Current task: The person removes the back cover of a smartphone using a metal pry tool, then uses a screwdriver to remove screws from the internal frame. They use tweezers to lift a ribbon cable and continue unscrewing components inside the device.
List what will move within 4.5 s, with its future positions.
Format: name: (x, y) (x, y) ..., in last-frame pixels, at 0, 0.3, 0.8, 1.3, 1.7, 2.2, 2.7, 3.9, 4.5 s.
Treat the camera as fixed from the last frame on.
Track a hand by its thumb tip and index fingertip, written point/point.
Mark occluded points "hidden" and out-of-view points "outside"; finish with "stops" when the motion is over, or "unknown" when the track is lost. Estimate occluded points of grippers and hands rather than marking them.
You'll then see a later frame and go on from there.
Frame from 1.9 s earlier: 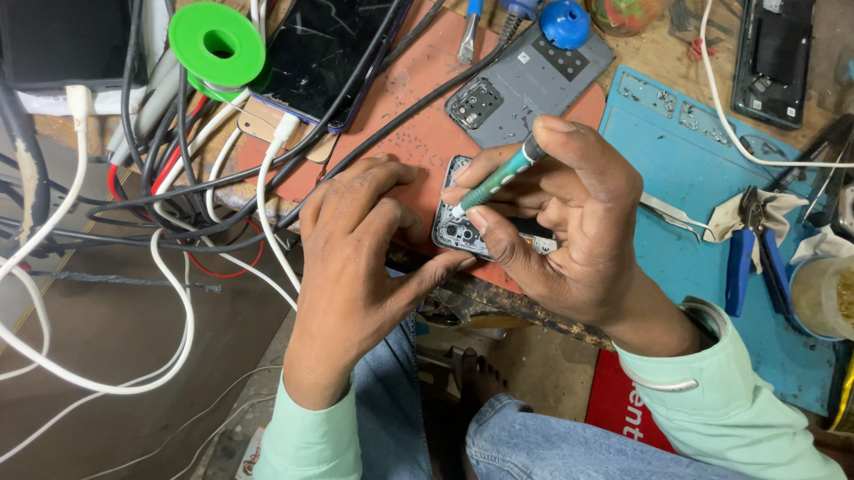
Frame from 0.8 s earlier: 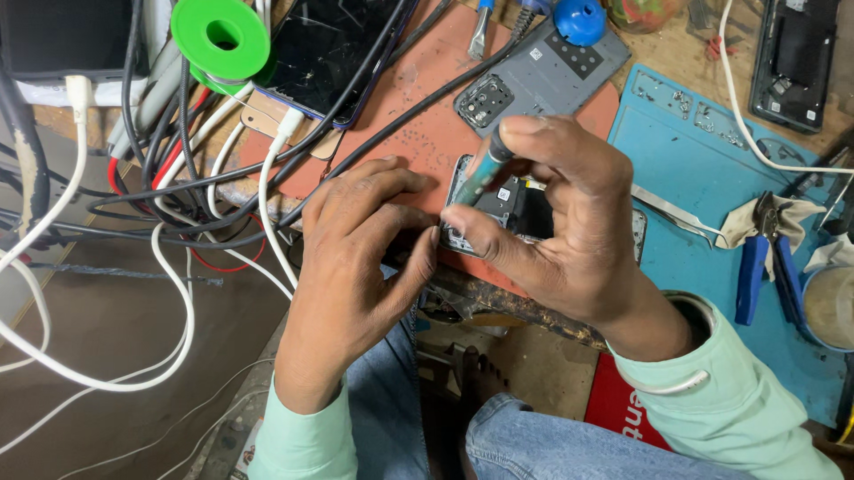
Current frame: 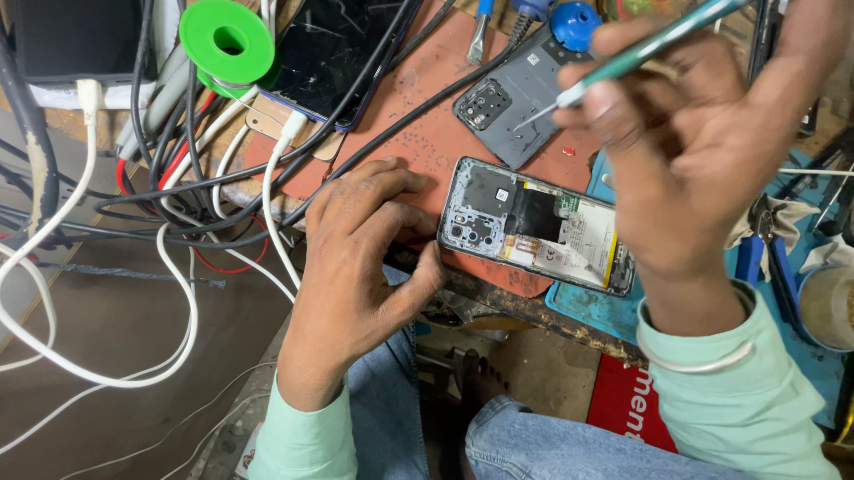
green precision screwdriver: (634, 59) (642, 41) (619, 37) (629, 31) outside (699, 189) stops
curved metal tweezers: (668, 217) (668, 217) (668, 217) (668, 217) (668, 217) (668, 217) (816, 160) (586, 212) (595, 220)
left hand: (435, 255)/(424, 232) (433, 258)/(423, 235) (431, 262)/(422, 236) (430, 260)/(421, 235) (429, 257)/(420, 238) (434, 260)/(420, 238) (438, 260)/(419, 236) (444, 259)/(418, 235) (459, 262)/(445, 209)
right hand: (613, 99)/outside (634, 50)/outside (615, 49)/outside (626, 41)/outside (837, 127)/outside (698, 234)/(705, 197) (754, 197)/(784, 187) (582, 223)/(592, 200) (592, 226)/(612, 207)

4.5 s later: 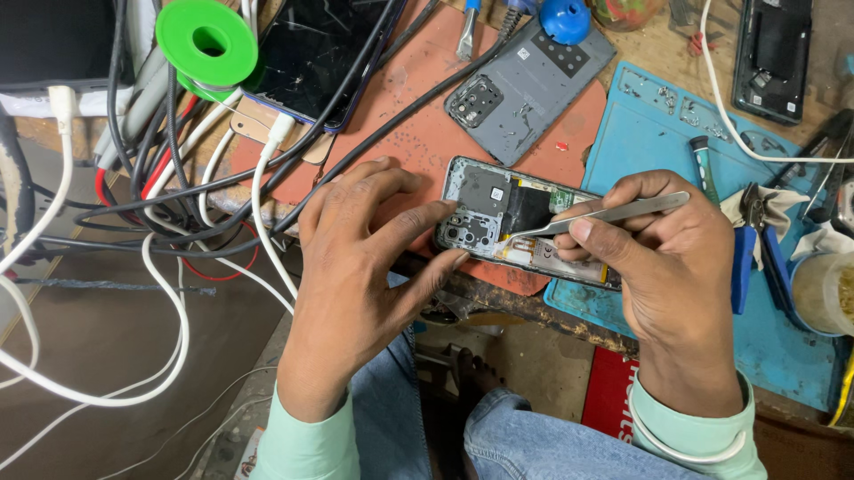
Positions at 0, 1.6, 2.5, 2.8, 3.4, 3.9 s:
curved metal tweezers: (600, 217) (604, 218) (609, 219) (614, 218) (619, 215) (626, 216)
small piece of translucent tape: (508, 247) (507, 246) (514, 248) (517, 248) (520, 249) (526, 253)
right hand: (590, 219)/(609, 200) (592, 219)/(624, 196) (600, 217)/(633, 192) (602, 216)/(634, 198) (610, 216)/(642, 191) (621, 217)/(649, 194)

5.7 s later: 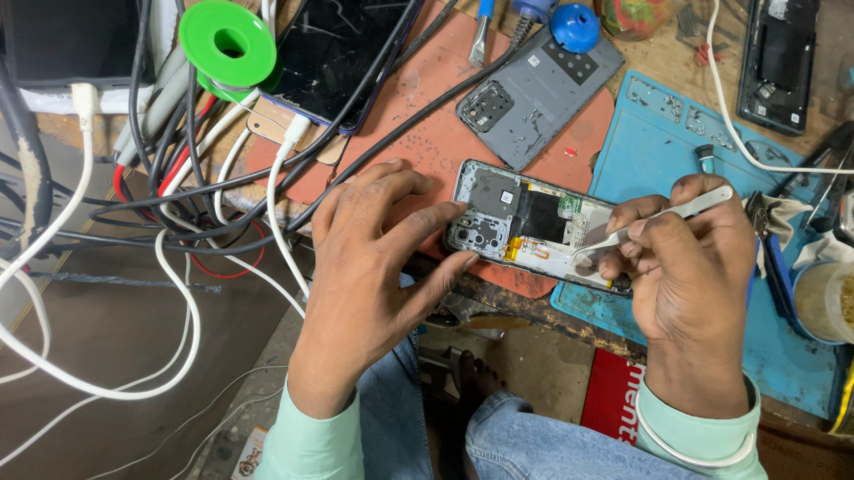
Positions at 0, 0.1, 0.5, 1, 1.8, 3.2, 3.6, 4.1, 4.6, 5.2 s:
curved metal tweezers: (654, 223) (654, 223) (659, 222) (655, 223) (643, 217) (648, 215) (640, 213) (631, 214) (627, 210) (634, 215)
small piece of translucent tape: (559, 261) (560, 261) (564, 262) (559, 259) (550, 251) (537, 252) stops
right hand: (654, 218)/(676, 196) (656, 218)/(677, 197) (662, 217)/(686, 196) (656, 217)/(682, 191) (639, 221)/(669, 200) (641, 221)/(668, 197) (629, 214)/(657, 192) (616, 214)/(644, 193) (607, 211)/(637, 190) (614, 215)/(646, 192)

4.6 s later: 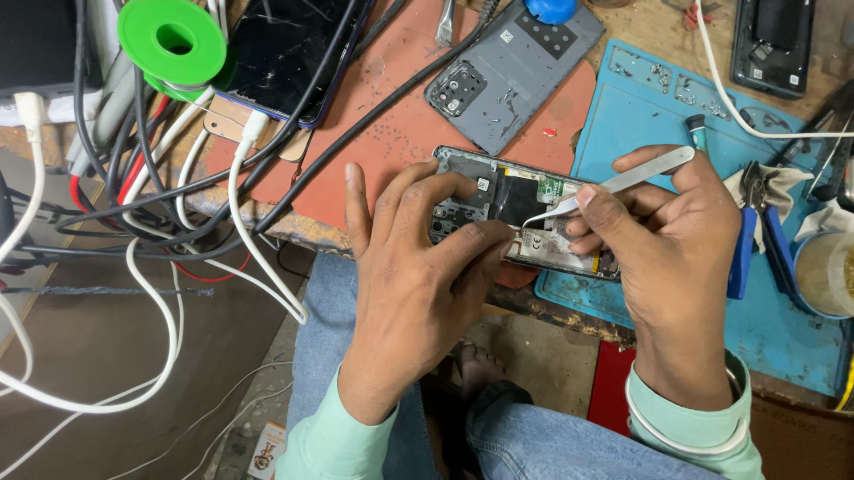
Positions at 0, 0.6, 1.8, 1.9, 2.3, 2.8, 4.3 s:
curved metal tweezers: (608, 187) (616, 191) (606, 187) (606, 187) (602, 187) (618, 191) (629, 191)
left hand: (501, 254)/(504, 235) (500, 253)/(504, 232) (510, 245)/(507, 234) (507, 242)/(509, 230) (488, 255)/(501, 239) (501, 247)/(502, 227) (490, 232)/(505, 205)
right hand: (588, 188)/(618, 164) (595, 192)/(627, 166) (576, 195)/(615, 167) (575, 196)/(615, 166) (575, 192)/(615, 167) (589, 196)/(628, 171) (622, 190)/(642, 185)

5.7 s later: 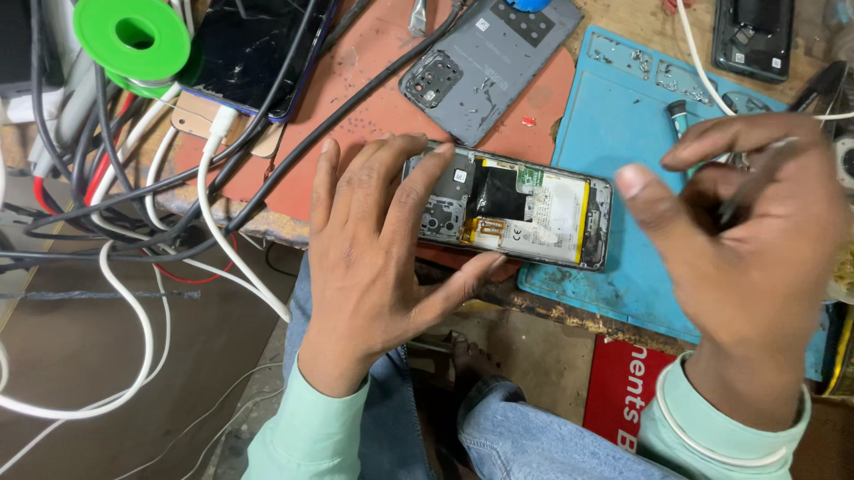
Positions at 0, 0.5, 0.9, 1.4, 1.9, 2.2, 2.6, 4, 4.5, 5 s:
green precision screwdriver: (682, 127) (682, 127) (682, 127) (682, 127) (733, 133) (797, 9) (597, 81) (517, 145) (518, 127) (528, 122)
curved metal tweezers: (750, 187) (710, 104) (692, 180) (651, 209) stops
left hand: (497, 255)/(437, 146) (511, 264)/(414, 111) (506, 265)/(416, 117) (500, 264)/(415, 121) (493, 261)/(410, 122) (492, 263)/(410, 126) (445, 274)/(354, 124) (448, 250)/(389, 212) (450, 246)/(390, 204) (447, 245)/(389, 203)
right hand: (645, 182)/(705, 157) (783, 27)/(721, 75) (674, 176)/(695, 156) (702, 193)/(736, 165) (716, 158)/(760, 103) (702, 83)/outside (544, 141)/outside (482, 182)/(556, 83) (492, 174)/(561, 49) (520, 158)/(609, 44)

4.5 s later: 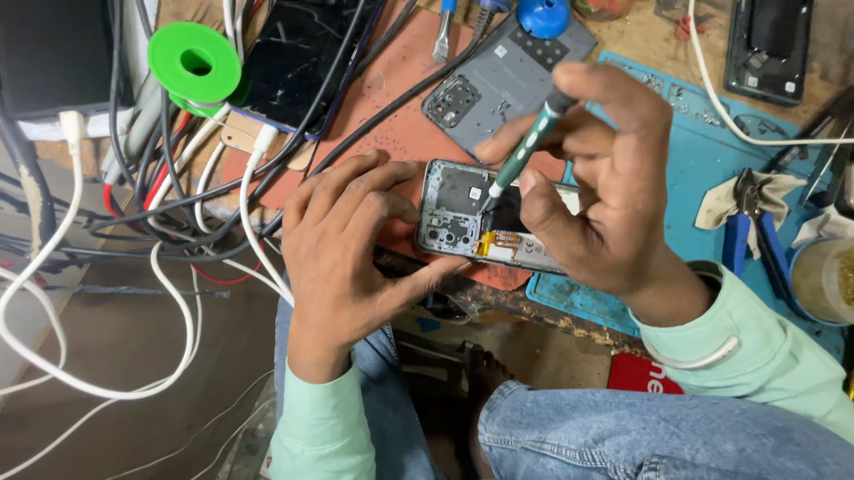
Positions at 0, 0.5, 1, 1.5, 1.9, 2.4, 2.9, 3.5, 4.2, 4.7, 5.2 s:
green precision screwdriver: (522, 153) (528, 151) (671, 71) (668, 192) (605, 197) (633, 86) (584, 157) (594, 173) (621, 157) (603, 157) (632, 136)
opened smartphone with exposed battery: (512, 220) (512, 220) (512, 220) (518, 222) (477, 224) (440, 207) (441, 209) (444, 210) (430, 213) stops
left hand: (462, 256)/(408, 216) (460, 256)/(407, 215) (477, 261)/(421, 172) (492, 266)/(424, 151) (490, 275)/(403, 143) (460, 262)/(373, 146) (461, 263)/(373, 154) (463, 265)/(380, 153) (386, 269)/(316, 181) (393, 267)/(332, 178) (395, 265)/(333, 177)
right hand: (502, 192)/(563, 84) (528, 178)/(606, 81) (649, 116)/(804, 23) (668, 202)/(696, 103) (598, 211)/(622, 103) (615, 113)/outside (554, 172)/(661, 97) (551, 192)/(653, 119) (553, 186)/(645, 104) (551, 185)/(643, 102) (577, 161)/(684, 86)

